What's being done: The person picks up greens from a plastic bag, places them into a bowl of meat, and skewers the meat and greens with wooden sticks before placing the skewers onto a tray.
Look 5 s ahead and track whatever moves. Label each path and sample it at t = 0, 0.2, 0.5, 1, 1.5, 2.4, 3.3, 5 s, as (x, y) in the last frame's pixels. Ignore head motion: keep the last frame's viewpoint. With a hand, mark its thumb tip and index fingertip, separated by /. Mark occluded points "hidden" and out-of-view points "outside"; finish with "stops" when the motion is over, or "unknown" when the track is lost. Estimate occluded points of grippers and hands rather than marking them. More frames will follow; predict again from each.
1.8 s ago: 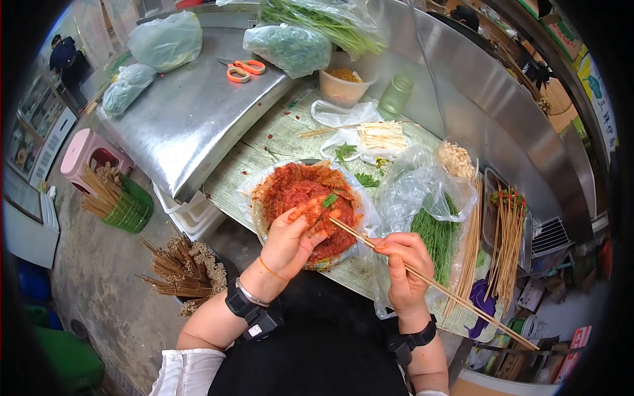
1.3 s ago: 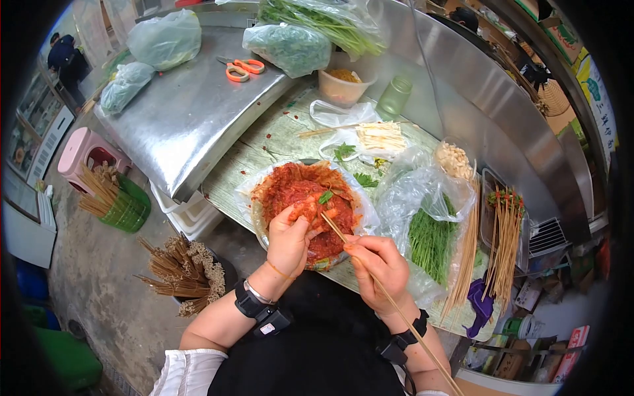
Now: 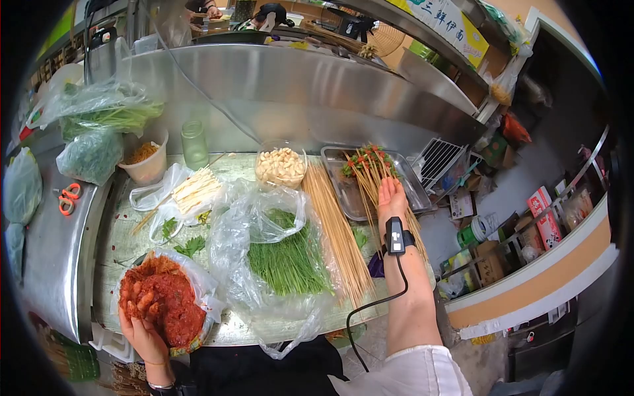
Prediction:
small bunch of greens: hidden hidden hidden hidden (309, 265) (183, 315) (175, 315) hidden
left hand: (131, 307)/(126, 287) (132, 308)/(127, 288) (135, 309)/(131, 291) (137, 310)/(136, 292) (142, 308)/(139, 292) (176, 322)/(178, 312) (170, 318)/(169, 308) (147, 316)/(145, 315)
right hand: (401, 181)/(396, 177) (385, 190)/(377, 189) (299, 255)/(299, 255) (315, 247)/(315, 252) (317, 270)/(318, 268) (193, 326)/(193, 317) (179, 314)/(175, 306) unknown

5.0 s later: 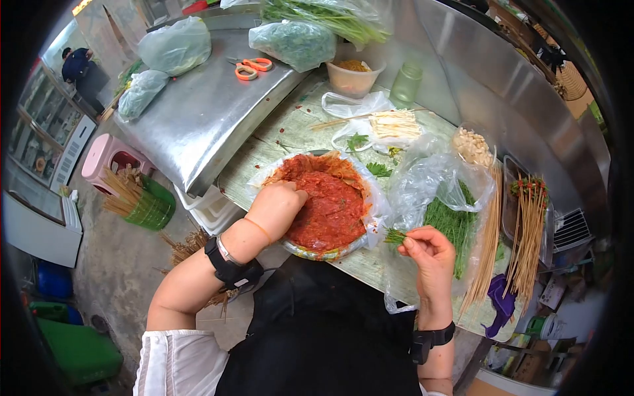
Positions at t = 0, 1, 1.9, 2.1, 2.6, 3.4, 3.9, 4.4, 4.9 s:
small bunch of greens: hidden (385, 241) (376, 233) (358, 234) (339, 212) (344, 203) (334, 182) (337, 200) (345, 210)
slice of marinated meat: (300, 196) (298, 193) (309, 195) (314, 198) (330, 216) (332, 210) (324, 193) (323, 206) (330, 215)
pair of wooden skewers: hidden hidden hidden hidden hidden (491, 238) (478, 223) (414, 253) (433, 218)
left hand: (296, 205)/(295, 203) (302, 195)/(316, 190) (318, 204)/(325, 191) (322, 205)/(330, 198) (329, 222)/(340, 213) (328, 210)/(333, 201) (318, 196)/(321, 185) (319, 208)/(327, 194) (321, 220)/(335, 206)

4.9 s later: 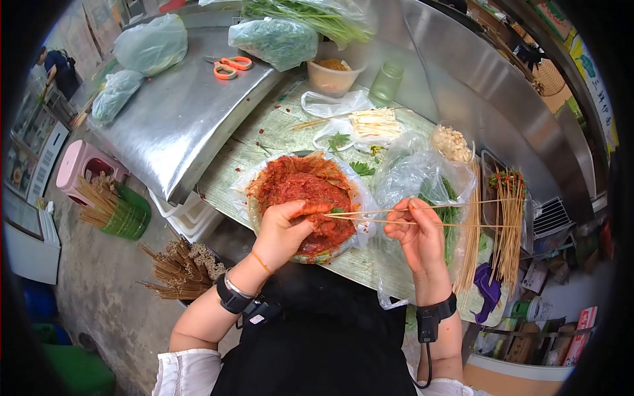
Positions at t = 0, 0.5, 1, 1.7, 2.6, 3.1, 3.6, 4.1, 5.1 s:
small bunch of greens: (336, 212) (334, 209) (320, 197) (316, 191) (313, 191) (315, 191) (319, 194) (321, 195) (310, 187)
slice of marinated meat: (321, 217) (322, 215) (312, 207) (311, 203) (306, 202) (306, 201) (309, 203) (311, 205) (302, 196)
pair of wooden skewers: (424, 215) (435, 211) (431, 225) (416, 287) (403, 292) (373, 283) (403, 297) (399, 287) (388, 250)
left hand: (313, 223)/(325, 207) (313, 214)/(326, 204) (302, 208)/(311, 195) (301, 206)/(306, 191) (299, 206)/(305, 191) (299, 204)/(306, 190) (302, 208)/(309, 190) (302, 210)/(311, 194) (296, 206)/(282, 173)
right hand: (416, 203)/(400, 206) (417, 198)/(401, 203) (425, 213)/(407, 213) (382, 248)/(372, 243) (357, 247)/(352, 238) (346, 254)/(347, 229) (359, 255)/(364, 249) (353, 242)/(360, 240) (385, 252)/(379, 239)

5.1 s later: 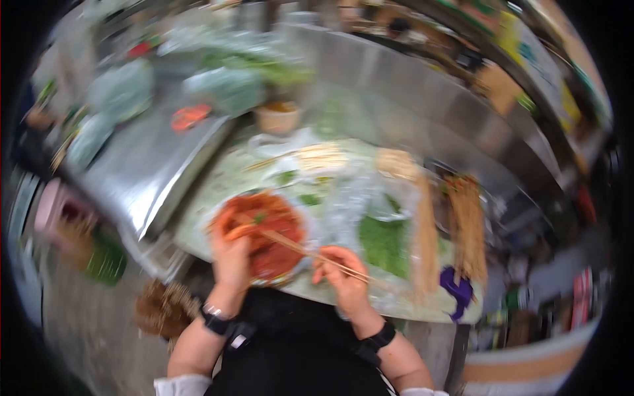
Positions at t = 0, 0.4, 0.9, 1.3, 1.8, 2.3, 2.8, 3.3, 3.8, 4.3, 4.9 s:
pair of wooden skewers: (332, 263) (474, 223) (471, 216) hidden hidden hidden hidden hidden hidden hidden hidden
small bunch of greens: hidden hidden hidden hidden hidden hidden hidden hidden hidden (395, 251) (411, 243)
left hand: (249, 236)/(235, 209) (239, 224)/(230, 199) (245, 225)/(237, 201) (244, 229)/(239, 204) (246, 233)/(242, 208) stops
right hand: (329, 264)/(323, 255) (487, 244)/(482, 232) (487, 222)/(483, 216) (405, 236)/(402, 235) (400, 236)/(399, 241) (394, 236)/(396, 236) (411, 236)/(419, 229) (395, 239)/(397, 241) (424, 235)/(421, 236) (404, 253)/(403, 250) (418, 244)/(413, 241)

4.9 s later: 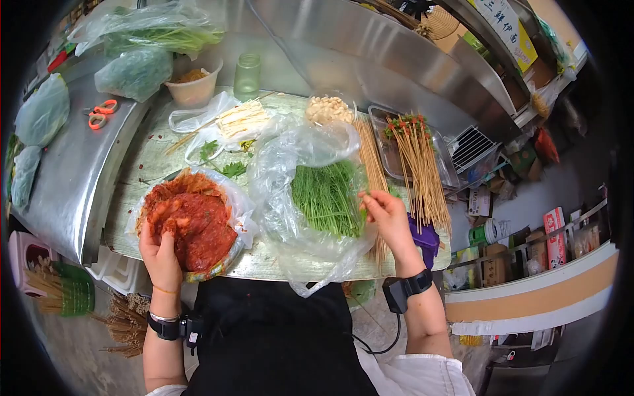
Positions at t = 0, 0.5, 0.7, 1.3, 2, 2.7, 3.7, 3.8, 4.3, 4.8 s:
small bunch of greens: (357, 199) (281, 219) (255, 222) (242, 220) (216, 232) (246, 233) (249, 238) (234, 235) (186, 235) (206, 219)
slice of marinated meat: hidden hidden hidden hidden hidden (173, 217) (159, 222) (162, 223) (183, 240) (194, 228)
left hand: (168, 229)/(162, 205) (236, 237)/(232, 220) (238, 234)/(239, 216) (218, 229)/(221, 208) (205, 241)/(207, 222) (175, 225)/(173, 219) (163, 225)/(168, 218) (168, 227)/(173, 226) (185, 240)/(191, 226) (191, 231)/(193, 218)
right hand: (365, 199)/(359, 197) (303, 227)/(300, 219) (276, 234)/(272, 223) (249, 230)/(247, 217) (225, 238)/(222, 223) (262, 238)/(264, 232) (264, 241)/(266, 234) (251, 237)/(251, 230) (202, 234)/(202, 229) (354, 158)/(354, 154)

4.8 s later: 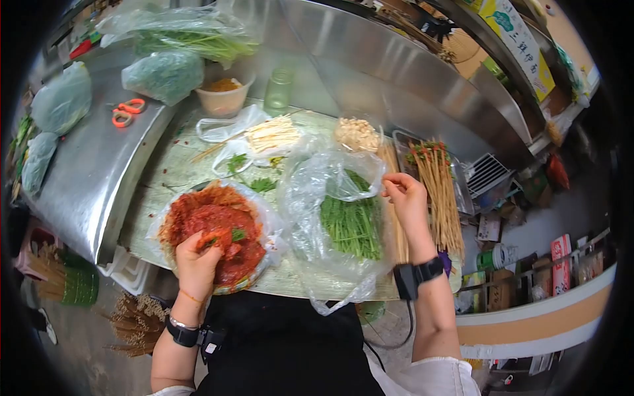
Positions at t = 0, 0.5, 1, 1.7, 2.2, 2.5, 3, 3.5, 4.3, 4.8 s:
small bunch of greens: (237, 235) (236, 233) (224, 216) (232, 236) (231, 235) (223, 229) (225, 227) (221, 223) (219, 218) (208, 207)
slice of marinated meat: (224, 243) (225, 243) (218, 230) (221, 247) (222, 246) (216, 242) (219, 243) (216, 238) (212, 232) (200, 218)
pair of wooden skewers: hidden (399, 212) (365, 212) (331, 232) (341, 231) (335, 243) (327, 247) (322, 266) (288, 311) (332, 256)
left hand: (221, 245)/(223, 232) (220, 246)/(222, 233) (212, 234)/(213, 215) (215, 253)/(218, 234) (220, 251)/(222, 232) (210, 245)/(214, 226) (211, 245)/(214, 227) (214, 245)/(209, 224) (212, 240)/(208, 221) (187, 228)/(184, 210)
right hand: (383, 186)/(383, 181) (398, 206)/(400, 211) (381, 204)/(376, 204) (323, 217)/(302, 226) (319, 218)/(300, 227) (328, 233)/(309, 236) (318, 240)/(300, 239) (299, 256)/(283, 254) (244, 273)/(233, 265) (343, 263)/(331, 255)

